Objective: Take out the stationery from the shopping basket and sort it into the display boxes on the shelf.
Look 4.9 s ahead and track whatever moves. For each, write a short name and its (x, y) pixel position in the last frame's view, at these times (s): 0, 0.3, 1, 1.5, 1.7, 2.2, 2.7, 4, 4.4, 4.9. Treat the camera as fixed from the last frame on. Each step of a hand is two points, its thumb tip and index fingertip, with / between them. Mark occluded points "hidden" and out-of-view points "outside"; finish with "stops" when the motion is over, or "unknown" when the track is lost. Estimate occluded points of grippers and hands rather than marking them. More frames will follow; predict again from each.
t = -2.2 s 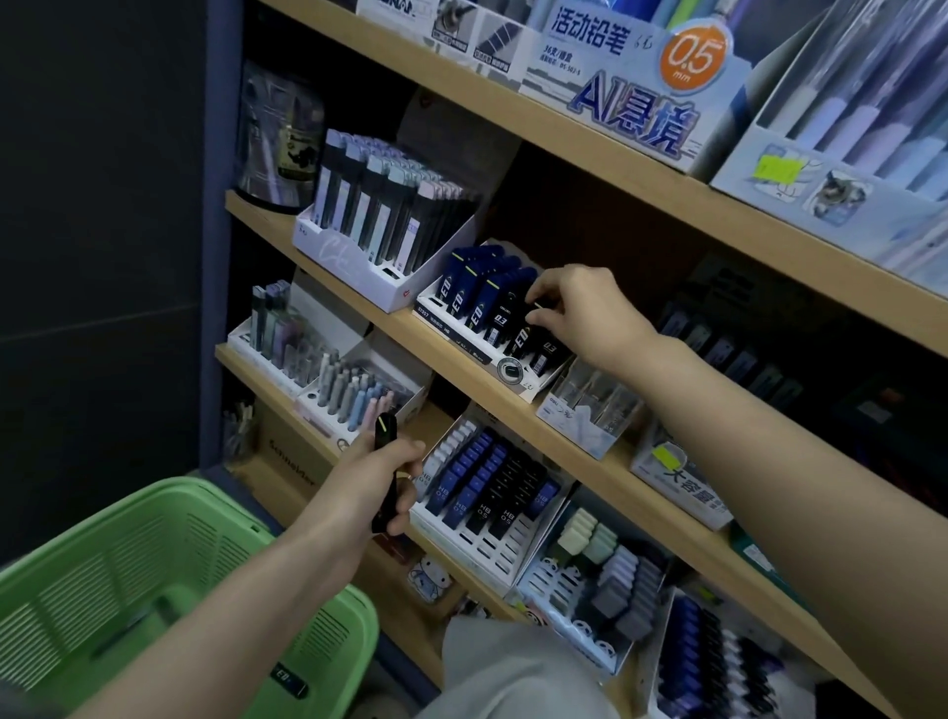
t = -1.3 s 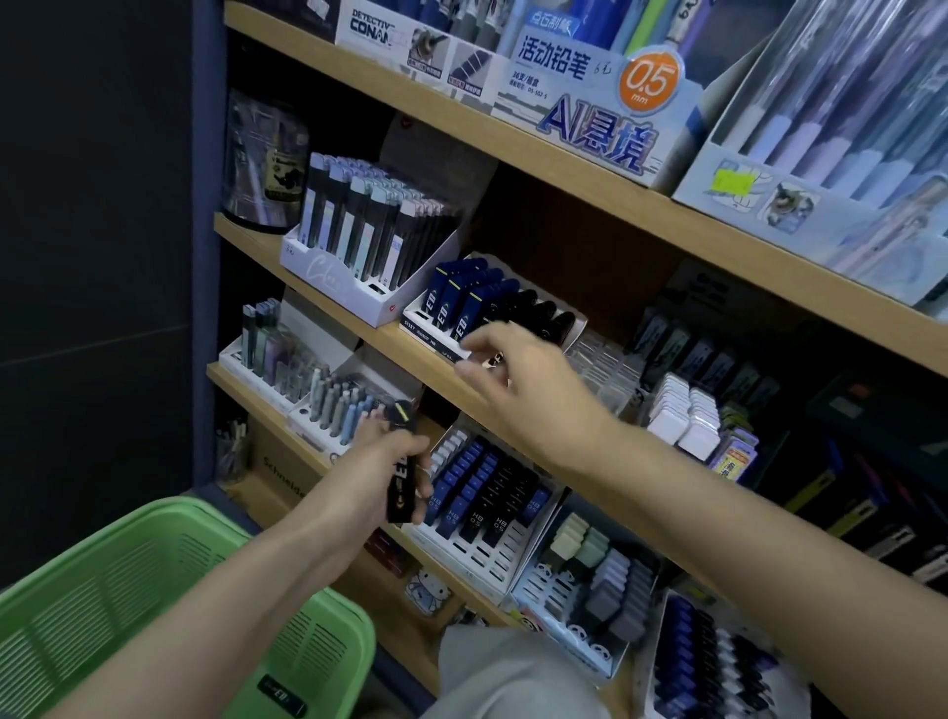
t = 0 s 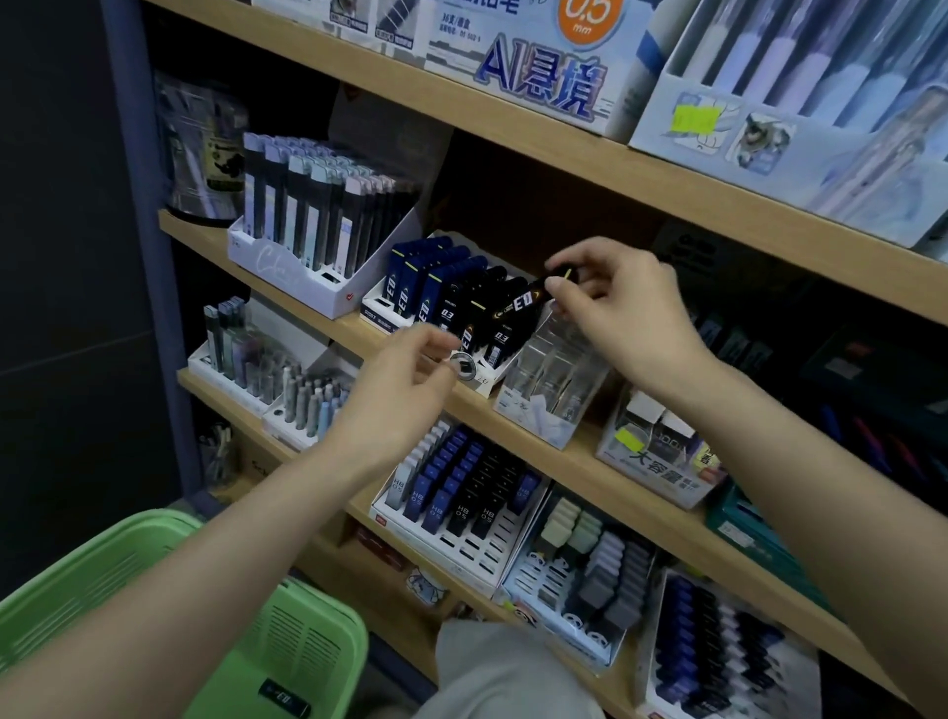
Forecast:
black pencil lead case: (530, 297) (506, 329) (499, 340) (497, 341) (496, 341) (506, 337) stops
blue pencil lead case: (284, 698) (284, 698) (284, 698) (284, 698) (284, 698) (284, 698) (284, 698) (200, 684) (150, 673) (121, 683)
clear pencil lead case: (102, 670) (102, 670) (102, 670) (102, 670) (102, 670) (102, 670) (102, 670) (148, 692) (120, 665) (94, 678)
left hand: (453, 348)/(464, 335) (457, 375)/(468, 336) (456, 383)/(471, 339) (454, 383)/(473, 336) (452, 384)/(472, 337) (337, 472)/(353, 429) (51, 666)/(48, 616) (148, 690)/(131, 703) (138, 650)/(148, 656) (112, 667)/(121, 664)
right hand: (551, 273)/(541, 262) (509, 300)/(500, 291) (491, 312)/(486, 296) (490, 327)/(488, 303) (496, 319)/(490, 288) (402, 385)/(403, 367) (237, 623)/(233, 603) (200, 696)/(209, 683) (156, 669)/(153, 669) (163, 661)/(181, 640)

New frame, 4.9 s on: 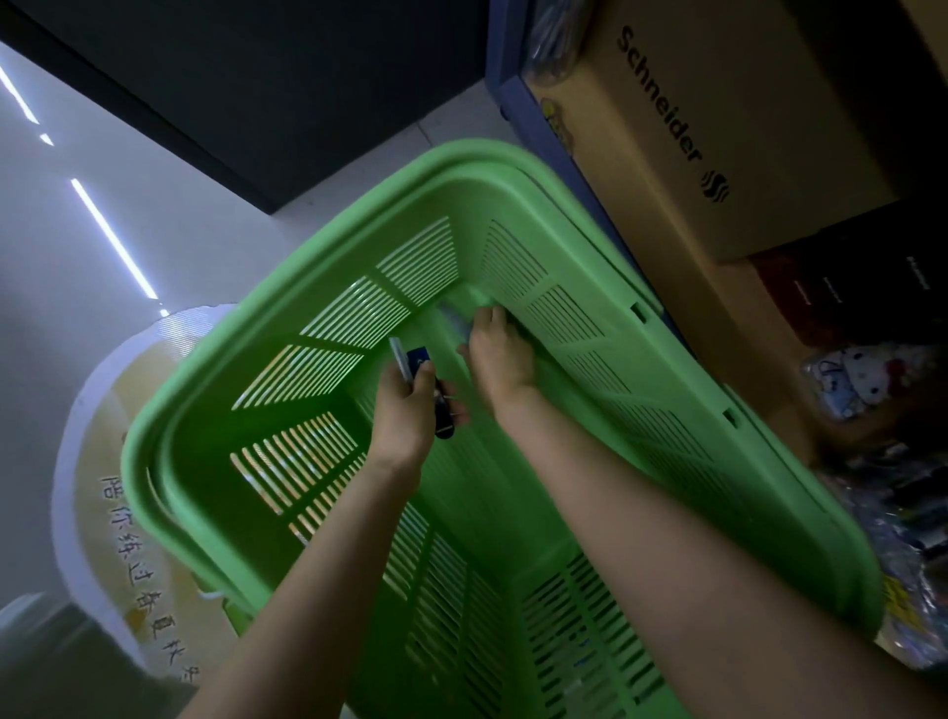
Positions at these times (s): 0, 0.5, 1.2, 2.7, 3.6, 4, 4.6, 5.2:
clear pencil lead case: (458, 323) (485, 354) hidden hidden hidden hidden hidden hidden
clear pencil lead case: (401, 362) (417, 376) hidden hidden hidden hidden hidden hidden
left hand: (420, 358)/(430, 362) (470, 378)/(462, 402) unknown
right hand: (465, 336)/(482, 316) (493, 385)/(483, 381) unknown

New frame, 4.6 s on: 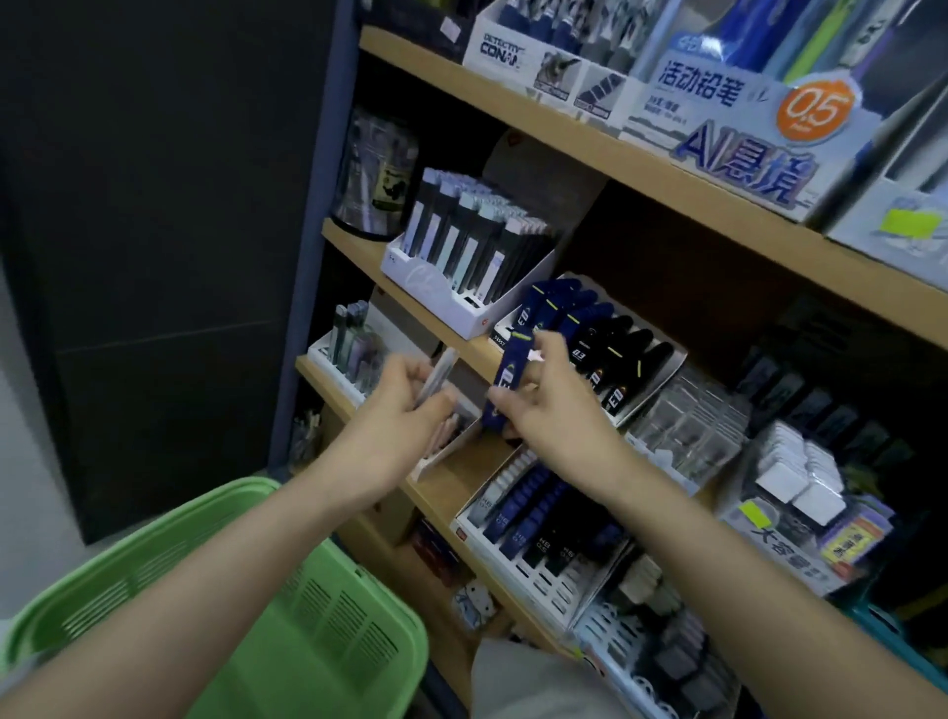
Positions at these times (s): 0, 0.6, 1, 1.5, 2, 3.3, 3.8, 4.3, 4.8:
blue pencil lead case: (508, 378) (523, 284) (520, 300) (525, 307) (519, 312) (549, 314) stops
clear pencil lead case: (436, 378) (396, 378) (396, 381) (399, 381) (417, 385) (787, 433) (713, 444) (703, 453) (698, 454)
left hand: (453, 378)/(442, 376) (400, 388)/(391, 397) (397, 387)/(392, 401) (402, 382)/(399, 401) (418, 388)/(427, 400) (718, 435)/(741, 415) (676, 442)/(715, 414) (674, 440)/(712, 417) (676, 438)/(713, 409)
right hand: (487, 379)/(508, 339) (516, 277)/(518, 259) (517, 272)/(522, 272) (523, 288)/(523, 289) (514, 288)/(521, 261) (822, 421)/(820, 400) (738, 417)/(718, 392) (718, 443)/(712, 430) (711, 497)/(708, 459)

